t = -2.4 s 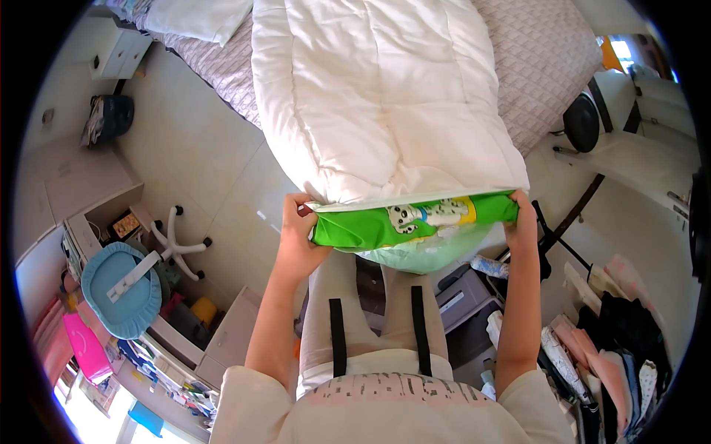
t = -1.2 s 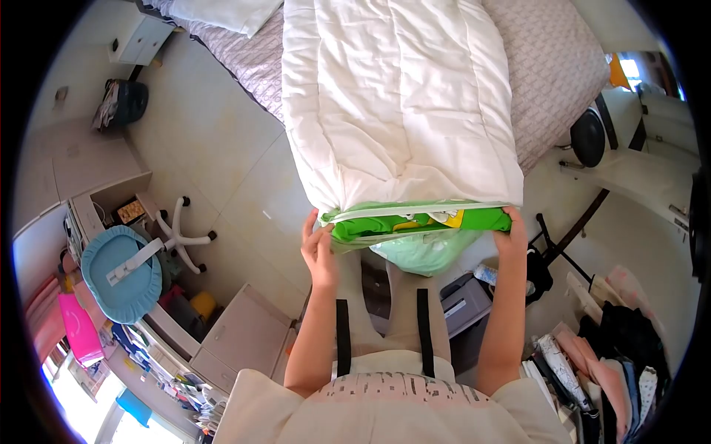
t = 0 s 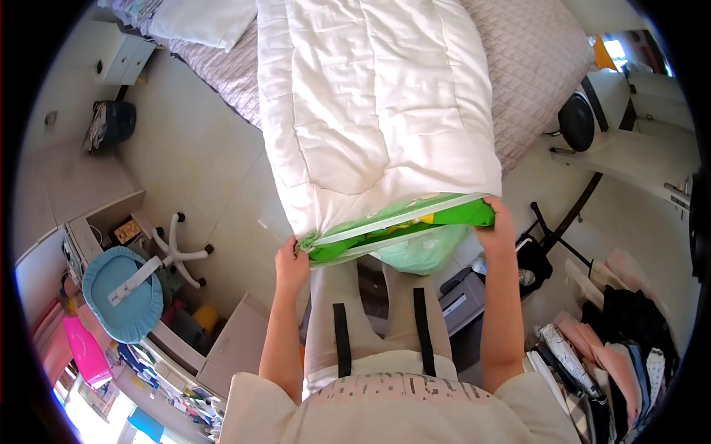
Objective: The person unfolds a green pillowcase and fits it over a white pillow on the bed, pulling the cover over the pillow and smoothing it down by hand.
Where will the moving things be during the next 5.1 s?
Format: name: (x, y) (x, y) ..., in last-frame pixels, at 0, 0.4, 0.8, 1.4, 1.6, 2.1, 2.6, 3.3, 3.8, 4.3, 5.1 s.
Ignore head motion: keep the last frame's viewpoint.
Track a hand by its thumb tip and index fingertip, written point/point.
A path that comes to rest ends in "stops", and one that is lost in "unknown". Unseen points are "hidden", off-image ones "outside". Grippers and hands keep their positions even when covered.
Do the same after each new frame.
green dalmatian-print cover: (400, 231) (392, 234) (391, 219) (393, 221) (400, 224) (404, 221) (407, 216) (404, 218) (391, 214) (396, 210) (400, 214)
left hand: (300, 249)/(302, 235) (296, 241)/(297, 224) (291, 233)/(278, 195) (281, 215)/(289, 199) (295, 219)/(302, 211) (303, 214)/(303, 211) (298, 200)/(305, 202) (299, 226)/(293, 199) (313, 197)/(306, 192) (313, 196)/(319, 192) (312, 189)/(315, 187)
right hand: (486, 195)/(482, 192) (482, 199)/(478, 199) (482, 195)/(478, 198) (488, 196)/(477, 194) (490, 198)/(481, 196) (486, 205)/(482, 197) (504, 185)/(488, 183) (510, 193)/(495, 191) (465, 190)/(464, 194) (489, 185)/(483, 184) (470, 182)/(466, 178)

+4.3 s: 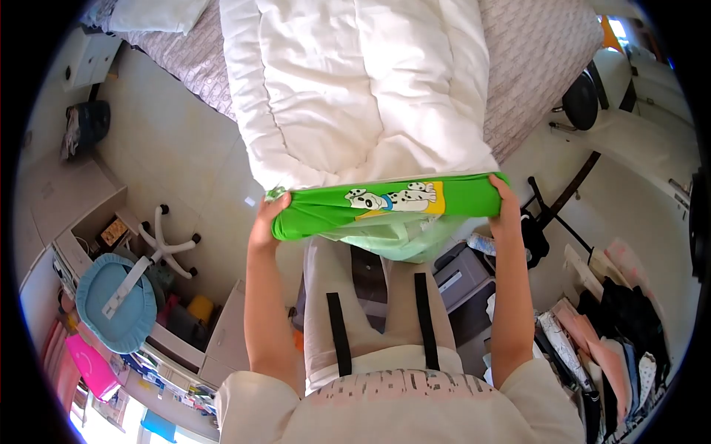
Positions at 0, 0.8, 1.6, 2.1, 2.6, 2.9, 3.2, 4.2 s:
green dalmatian-print cover: (388, 208) (393, 209) (402, 197) (397, 209) (389, 187) (380, 170) stops
white quilted pillow: (358, 91) (360, 88) (360, 87) (360, 99) (359, 86) (357, 74) (354, 64) (353, 59)
left hand: (290, 197)/(298, 188) (290, 186)/(294, 183) (321, 190)/(318, 182) (352, 219)/(353, 207) (313, 199)/(314, 176) (299, 166)/(314, 150) (294, 157)/(303, 142) (296, 186)/(300, 140)
right hand: (496, 176)/(487, 173) (472, 169)/(467, 163) (476, 150)/(466, 152) (460, 227)/(452, 217) (456, 154)/(445, 138) (456, 124)/(444, 115) (432, 175)/(426, 146) (437, 167)/(452, 137)

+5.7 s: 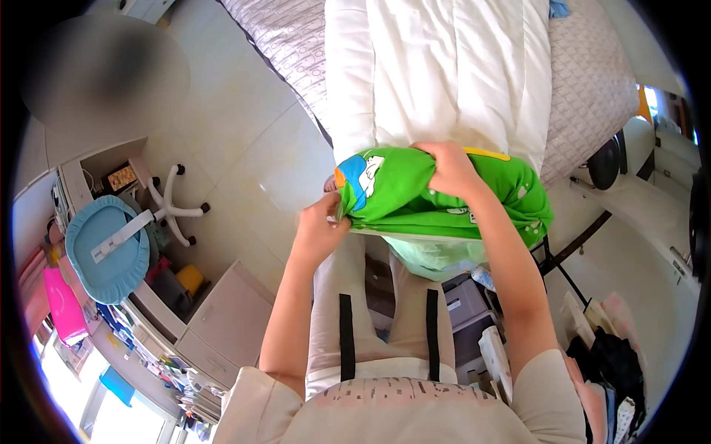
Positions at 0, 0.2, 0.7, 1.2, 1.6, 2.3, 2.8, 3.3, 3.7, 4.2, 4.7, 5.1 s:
green dalmatian-print cover: (433, 202) (433, 195) (457, 191) (463, 202) (485, 201) (520, 199) (524, 200) (486, 179) (478, 191) (457, 194) (433, 184) (423, 187)
white quilted pillow: (438, 78) (441, 78) (467, 75) (484, 78) (504, 72) (539, 77) (526, 74) (487, 64) (490, 72) (466, 69) (440, 48) (436, 51)
left hand: (345, 221)/(341, 196) (345, 172)/(343, 146) (399, 174)/(424, 134) (471, 195)/(495, 178) (471, 182)/(490, 167) (509, 221)/(538, 213) (524, 211)/(550, 178) (435, 202)/(438, 168) (381, 192)/(396, 159) (365, 188)/(362, 149) (365, 199)/(345, 174) (343, 186)/(336, 153)
right hand: (417, 172)/(409, 154) (419, 184)/(410, 162) (451, 191)/(475, 154) (514, 231)/(531, 208) (520, 223)/(542, 195) (537, 228)/(533, 205) (559, 206)/(579, 196) (530, 184)/(558, 157) (535, 213)/(537, 192) (457, 213)/(468, 160) (418, 153)/(413, 112) (377, 166)/(372, 128)

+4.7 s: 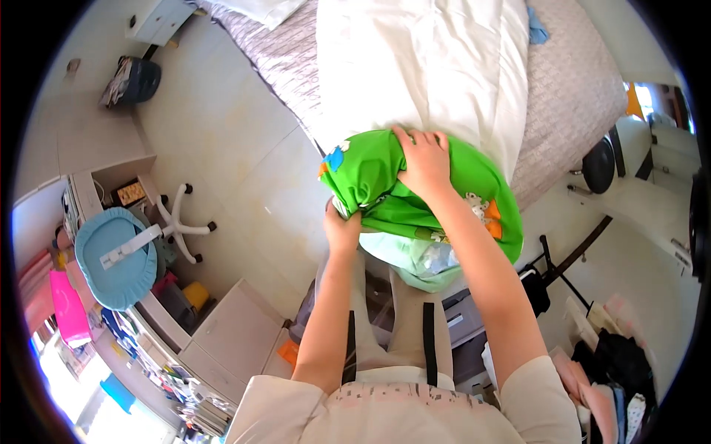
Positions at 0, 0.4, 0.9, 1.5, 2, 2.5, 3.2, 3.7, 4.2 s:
green dalmatian-print cover: (420, 194) (407, 194) (409, 182) (416, 193) (412, 258) (410, 249) (410, 247) (410, 243) (418, 249)
white quilted pillow: (420, 69) (412, 71) (418, 62) (446, 92) (447, 196) (441, 175) (436, 168) (435, 173) (428, 167)
left hand: (359, 211)/(341, 189) (336, 198)/(330, 168) (293, 164)/(284, 157) (357, 186)/(382, 149) (354, 248)/(367, 252) (433, 276)/(438, 269) (403, 275)/(417, 280) (362, 224)/(395, 229) (384, 254)/(396, 247)
right hand: (404, 167)/(397, 129) (365, 177)/(359, 144) (374, 167)/(386, 114) (471, 224)/(495, 197) (466, 274)/(482, 253) (465, 282)/(482, 270) (486, 268)/(500, 249) (445, 251)/(477, 236) (466, 260)/(492, 241)

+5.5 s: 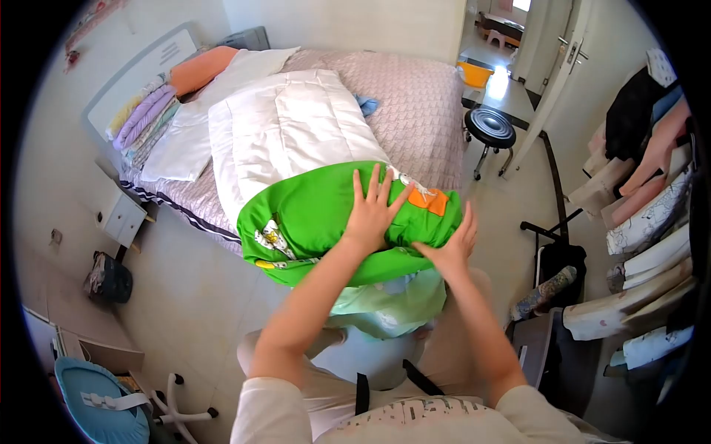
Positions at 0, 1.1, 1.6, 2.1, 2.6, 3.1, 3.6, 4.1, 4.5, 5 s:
green dalmatian-print cover: (350, 225) (333, 187) (272, 112) (343, 173) (354, 249) (334, 256) (322, 250) (334, 247) (336, 216) (341, 271)
white quilted pillow: (291, 131) (246, 127) (163, 152) (266, 112) (296, 146) (287, 148) (285, 144) (286, 144) (285, 130) (301, 161)
left hand: (393, 234)/(411, 182) (283, 142)/(287, 130) (187, 95)/(202, 80) (278, 158)/(277, 140) (404, 250)/(404, 211) (304, 299)/(271, 269) (280, 287)/(265, 260) (331, 296)/(305, 265) (286, 204)/(284, 194) (289, 315)/(281, 293)
right hand: (430, 235)/(467, 205) (359, 322)/(344, 296) (413, 58)/(412, 34) (417, 237)/(409, 211) (421, 261)/(427, 221) (397, 268)/(401, 212) (340, 244)/(333, 214) (362, 224)/(361, 197) (360, 242)/(348, 205) (430, 285)/(458, 252)

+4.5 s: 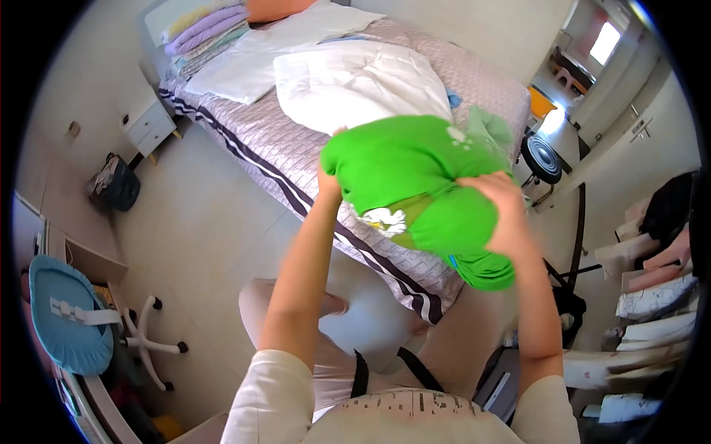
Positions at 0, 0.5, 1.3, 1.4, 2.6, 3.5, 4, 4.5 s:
green dalmatian-print cover: (422, 189) (417, 245) (406, 271) (406, 272) (417, 277) (417, 277) (415, 276) (384, 267)
white quilted pillow: (361, 87) (371, 122) (370, 143) (370, 143) (369, 152) (369, 152) (372, 149) (363, 141)
left hand: (351, 158)/(350, 147) (338, 276)/(328, 249) (319, 297)/(303, 274) (317, 294)/(301, 272) (260, 355)/(259, 348) (279, 314)/(279, 315) (329, 248)/(318, 226) (300, 225)/(318, 224)
right hand: (459, 223)/(462, 183) (480, 285)/(520, 263) (475, 299)/(498, 263) (469, 298)/(495, 257) (497, 357)/(495, 357) (468, 332)/(461, 333) (492, 275)/(511, 251) (473, 238)/(485, 217)

